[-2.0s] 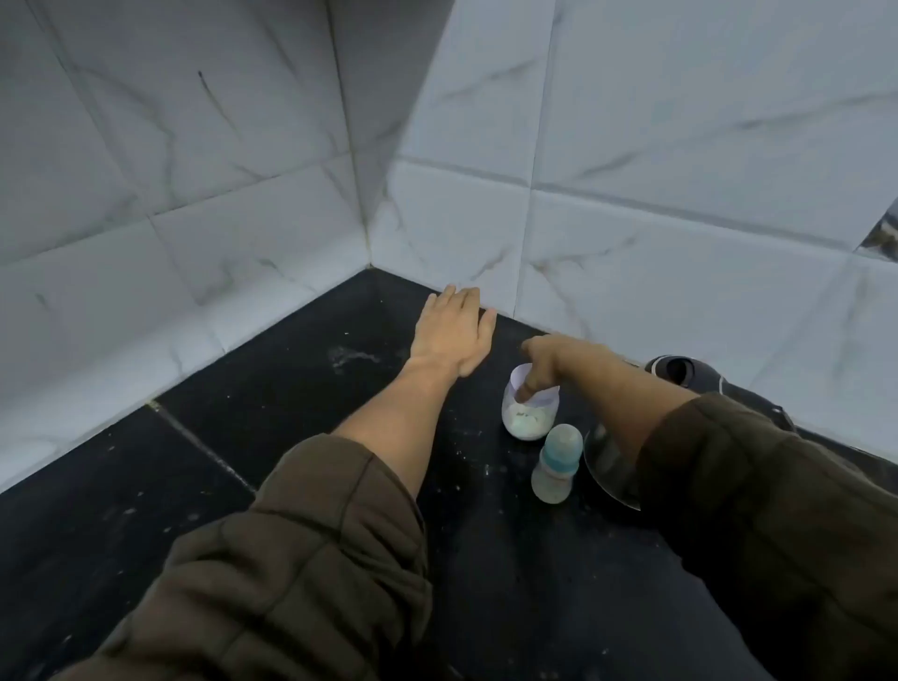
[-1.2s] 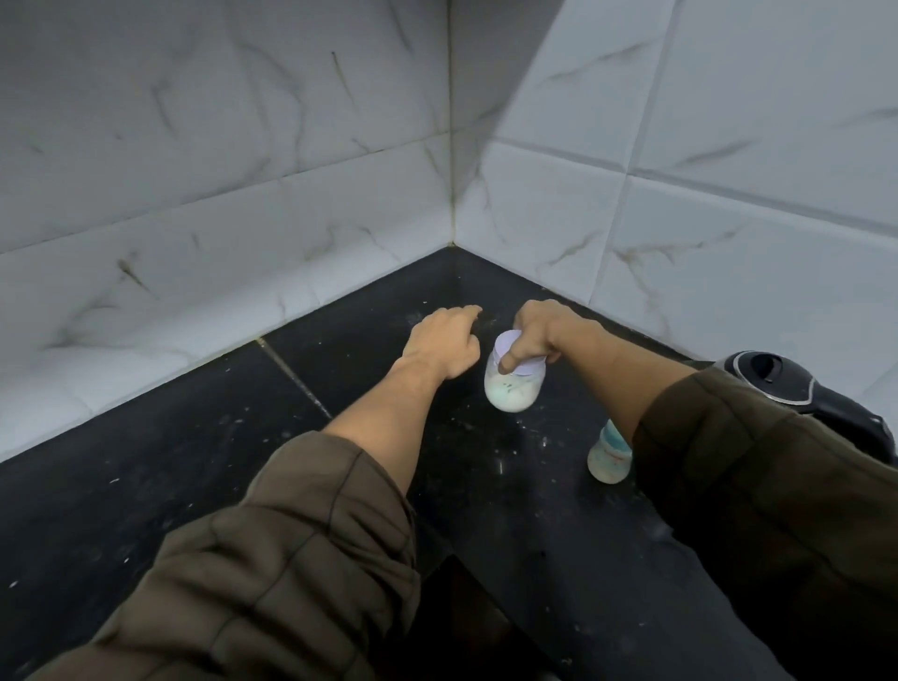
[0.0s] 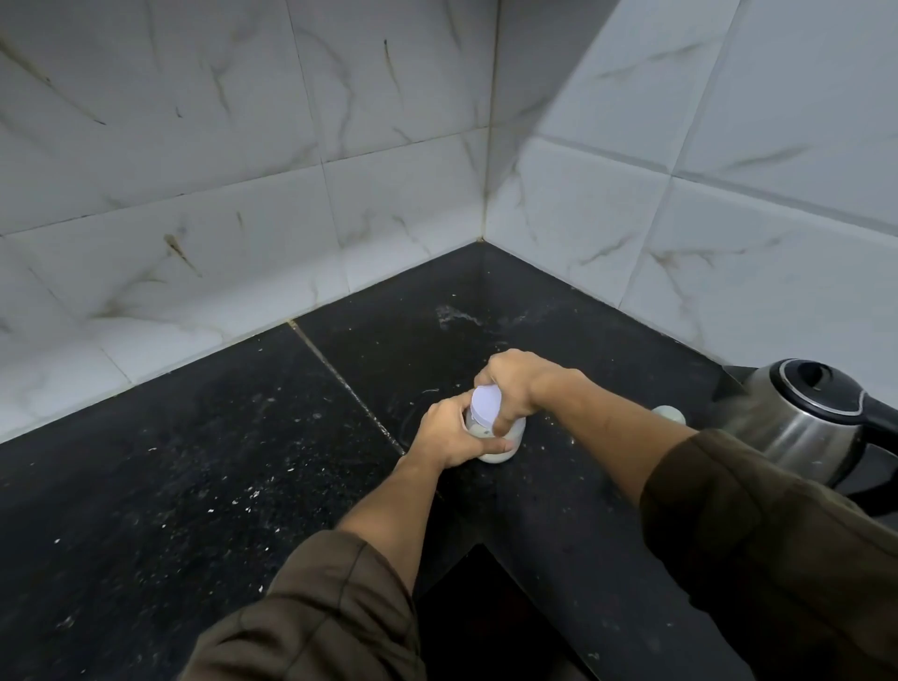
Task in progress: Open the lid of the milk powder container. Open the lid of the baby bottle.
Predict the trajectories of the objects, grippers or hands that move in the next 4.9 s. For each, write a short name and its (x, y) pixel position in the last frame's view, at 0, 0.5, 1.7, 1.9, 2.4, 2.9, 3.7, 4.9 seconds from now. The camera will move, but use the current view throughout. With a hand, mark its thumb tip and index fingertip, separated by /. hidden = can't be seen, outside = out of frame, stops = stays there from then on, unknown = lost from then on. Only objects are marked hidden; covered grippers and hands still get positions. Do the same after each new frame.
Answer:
lavender jar lid: (491, 404) (492, 400) (486, 380) (472, 340) (425, 383) (424, 397) (431, 408) (431, 408)
clear baby bottle: (634, 466) (634, 466) (634, 466) (634, 466) (634, 466) (634, 466) (634, 466) (601, 429)
clear dome bottle cap: (668, 416) (668, 416) (668, 416) (668, 416) (668, 416) (668, 416) (668, 416) (635, 383)
teal bottle ring with nipple: (654, 438) (654, 438) (654, 438) (654, 438) (654, 438) (654, 438) (654, 438) (623, 401)
left hand: (507, 448)/(489, 411) (509, 448)/(486, 409) (510, 451)/(487, 413) (513, 453)/(479, 394) (394, 412)/(375, 381) (390, 394)/(386, 365) (581, 352)/(588, 326) (643, 425)/(628, 410)
right hand: (499, 434)/(490, 404) (486, 428)/(500, 391) (489, 402)/(459, 349) (460, 364)/(466, 326) (422, 398)/(442, 370) (423, 409)/(442, 382) (634, 356)/(641, 346) (616, 400)/(644, 390)

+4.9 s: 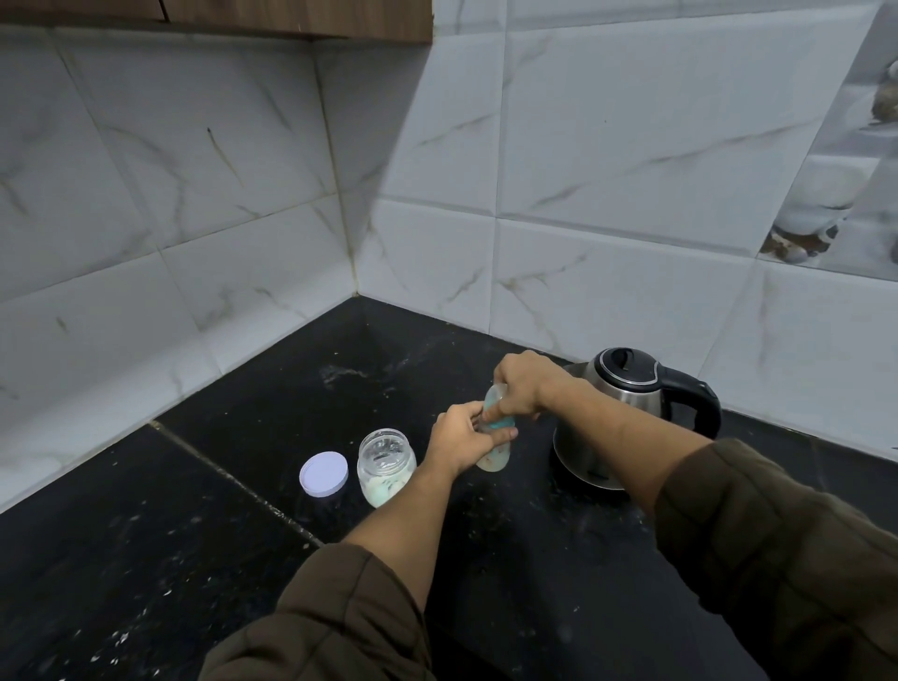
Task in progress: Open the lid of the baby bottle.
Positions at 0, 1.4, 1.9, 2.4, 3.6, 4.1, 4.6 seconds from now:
clear baby bottle: (492, 447) (502, 453) (498, 445) (489, 431) (484, 433) (478, 434) (476, 435)
clear dome bottle cap: (497, 399) (584, 546) (586, 555) stops
teal bottle ring with nipple: (495, 417) (505, 419) (500, 411) (487, 393) (485, 397) (478, 400) (478, 400)
left hand: (515, 434)/(502, 424) (524, 433)/(498, 416) (522, 428)/(498, 411) (512, 426)/(489, 410) (501, 429)/(483, 411) (496, 430)/(479, 411) (496, 430)/(475, 408)
right hand: (486, 418)/(507, 403) (577, 565)/(573, 516) (503, 415)/(515, 386) (477, 411)/(500, 398) (480, 407)/(484, 365) (476, 410)/(468, 357) (482, 410)/(472, 368)

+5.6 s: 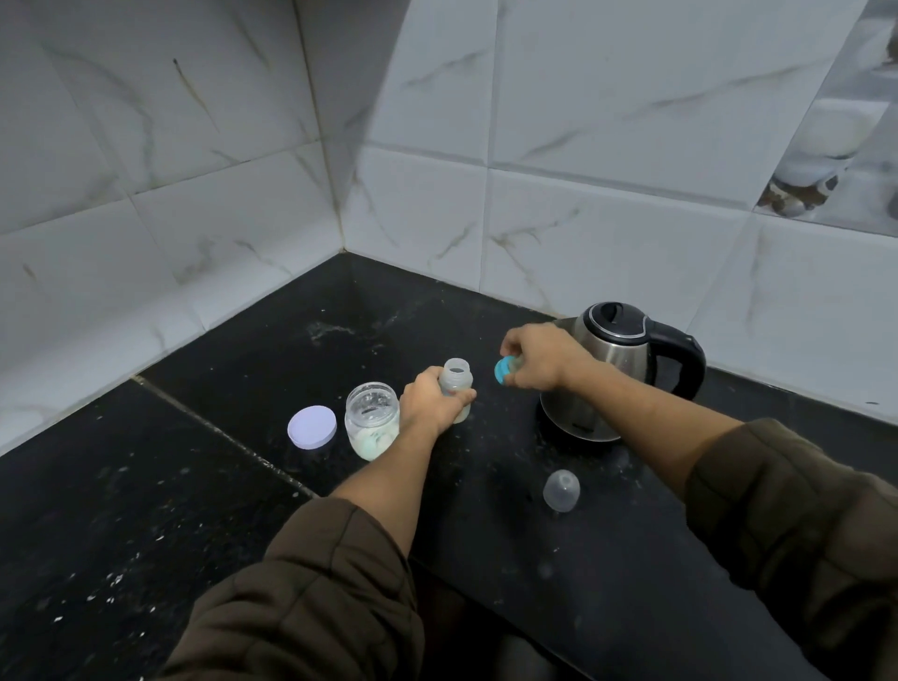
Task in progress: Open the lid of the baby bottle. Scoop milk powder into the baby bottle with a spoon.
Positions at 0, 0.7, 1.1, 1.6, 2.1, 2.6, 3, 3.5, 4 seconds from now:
glass milk powder jar: (373, 421) (373, 421) (373, 421) (373, 421) (373, 421) (374, 425) (370, 392) (384, 370) (383, 372)
clear baby bottle: (456, 389) (467, 397) (464, 407) (459, 415) stops
teal bottle ring with nipple: (507, 369) (536, 469) (532, 479) stops
left hand: (474, 393)/(452, 380) (484, 402)/(462, 389) (482, 416)/(460, 399) (481, 360)/(446, 345) (345, 364)/(344, 343) (391, 444)/(359, 387) (395, 415)/(377, 372) (413, 395)/(393, 353) (406, 397)/(384, 348)
right hand: (507, 388)/(505, 367) (545, 473)/(534, 451) (533, 481)/(525, 455) (512, 408)/(510, 401) (415, 362)/(414, 366) (390, 382)/(383, 395) (413, 407)/(394, 405) (417, 399)/(416, 389) (402, 374)/(406, 367)

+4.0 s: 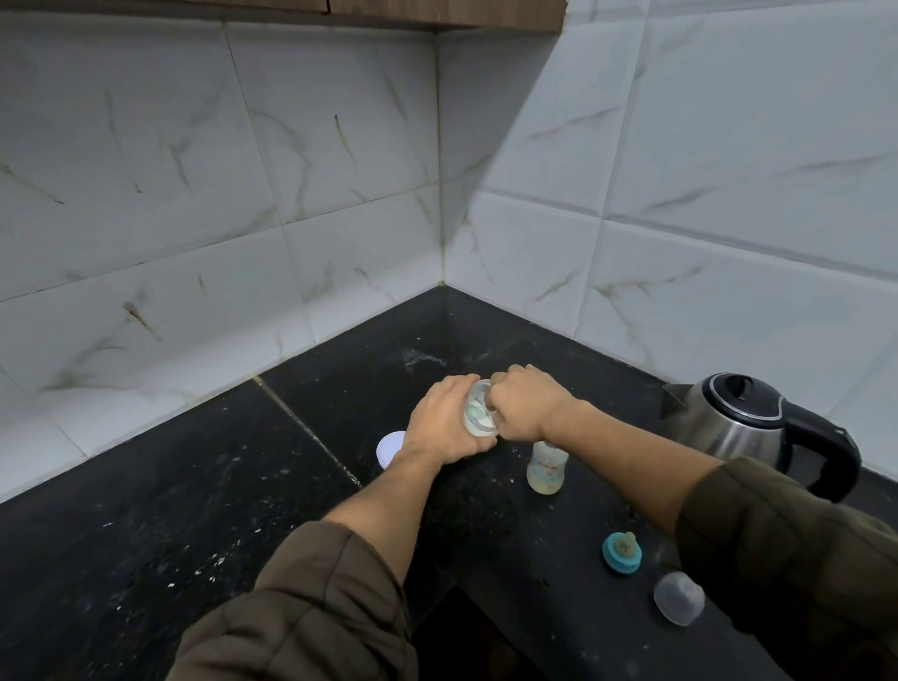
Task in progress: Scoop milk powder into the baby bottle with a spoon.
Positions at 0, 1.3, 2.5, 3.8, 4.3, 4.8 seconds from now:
glass milk powder jar: (478, 410) (490, 405) (493, 394) (501, 391) (494, 399) (471, 438)
small mint measuring scoop: hidden (499, 406) (504, 394) (512, 389) (514, 389) (514, 403)
left hand: (497, 439)/(480, 385) (504, 433)/(488, 382) (511, 426)/(490, 378) (518, 423)/(497, 375) (517, 428)/(491, 384) (498, 456)/(465, 421)
right hand: (496, 415)/(500, 408) (523, 400)/(526, 406) (528, 392)/(522, 391) (536, 389)/(530, 387) (538, 396)/(534, 392) (541, 414)/(538, 411)

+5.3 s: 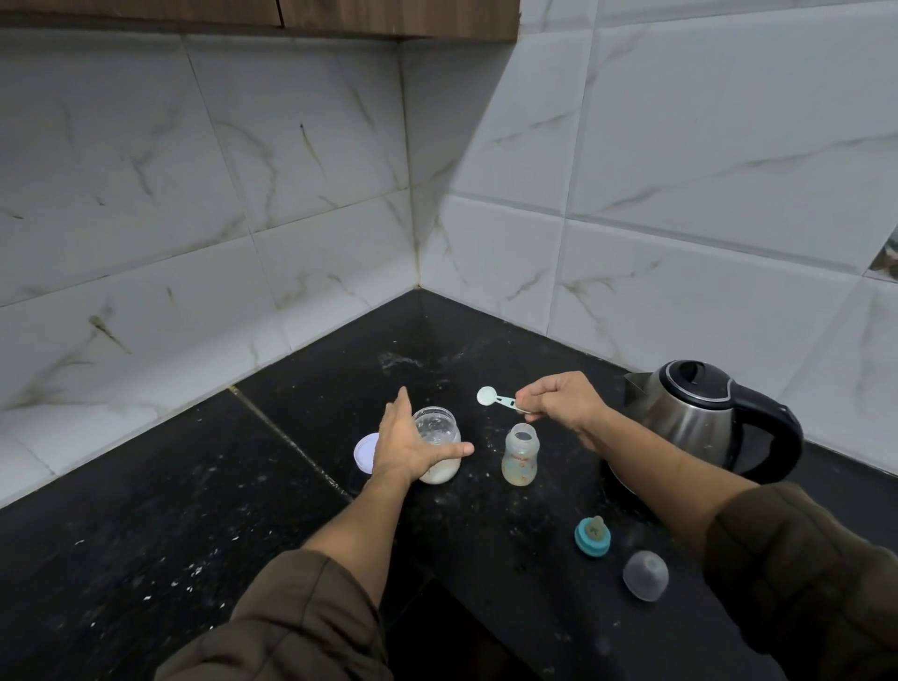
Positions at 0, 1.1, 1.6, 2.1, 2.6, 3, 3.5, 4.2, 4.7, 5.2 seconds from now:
small mint measuring scoop: (497, 399) (538, 422) (534, 429) (537, 426) (531, 431) (543, 395) (513, 373) (431, 419) (431, 438) (431, 459)
left hand: (472, 448)/(401, 390) (535, 466)/(521, 440) (537, 463)/(520, 442) (535, 465)/(521, 442) (535, 467)/(519, 442) (552, 456)/(501, 411) (473, 337)/(453, 329) (386, 358)/(388, 367) (392, 364)/(393, 375) (400, 373)/(395, 382)
right hand: (523, 408)/(519, 405) (558, 428)/(556, 423) (577, 447)/(565, 445) (577, 422)/(571, 432) (571, 433)/(560, 436) (567, 404)/(561, 404) (533, 383)/(531, 379) (456, 405)/(442, 412) (440, 424)/(435, 432) (436, 432)/(445, 427)

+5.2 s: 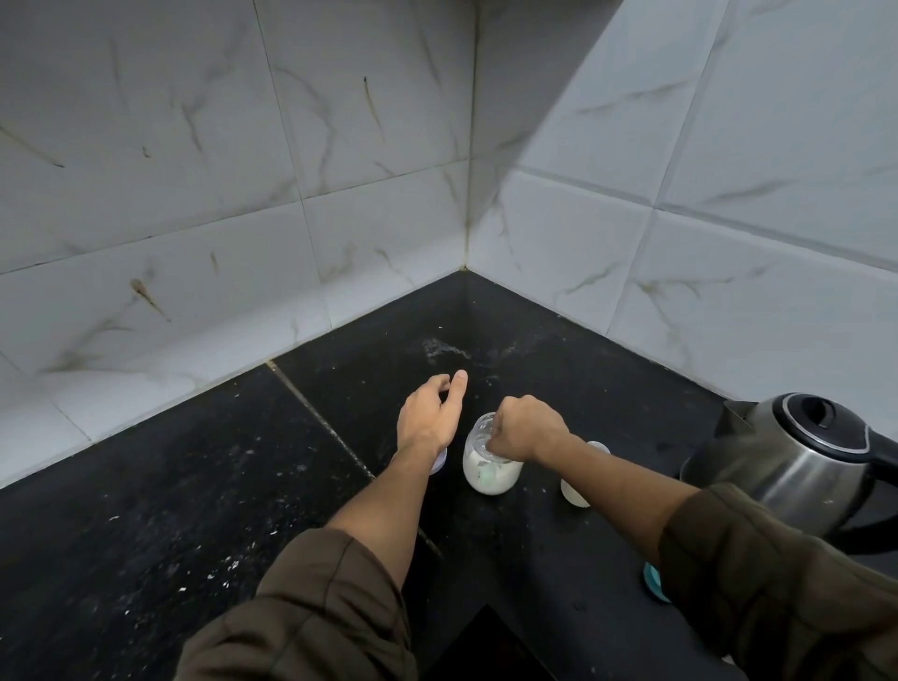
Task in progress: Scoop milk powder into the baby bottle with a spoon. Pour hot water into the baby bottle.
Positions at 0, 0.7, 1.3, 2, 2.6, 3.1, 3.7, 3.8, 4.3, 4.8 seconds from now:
clear baby bottle: (582, 479) (582, 479) (582, 479) (582, 479) hidden hidden (585, 473) (589, 473) (612, 445) (602, 445)
steel electric kettle: (786, 468) (786, 468) (786, 468) (786, 468) (786, 468) (789, 487) (783, 489) (774, 490) (749, 484) (744, 488)
left hand: (460, 372)/(449, 378) (468, 361)/(466, 377) (578, 373)/(562, 370) (623, 443)/(581, 403) (687, 438)/(642, 396) (672, 443)/(617, 402) (613, 499)/(573, 456) (610, 492)/(581, 461) (631, 463)/(599, 434) (616, 464)/(592, 433)
right hand: (496, 441)/(505, 436) (513, 403)/(521, 417) (618, 409)/(612, 411) (723, 419)/(718, 394) outside/(891, 470) outside outside (885, 433)/(897, 486) (823, 396)/(839, 446) (784, 382)/(803, 427)

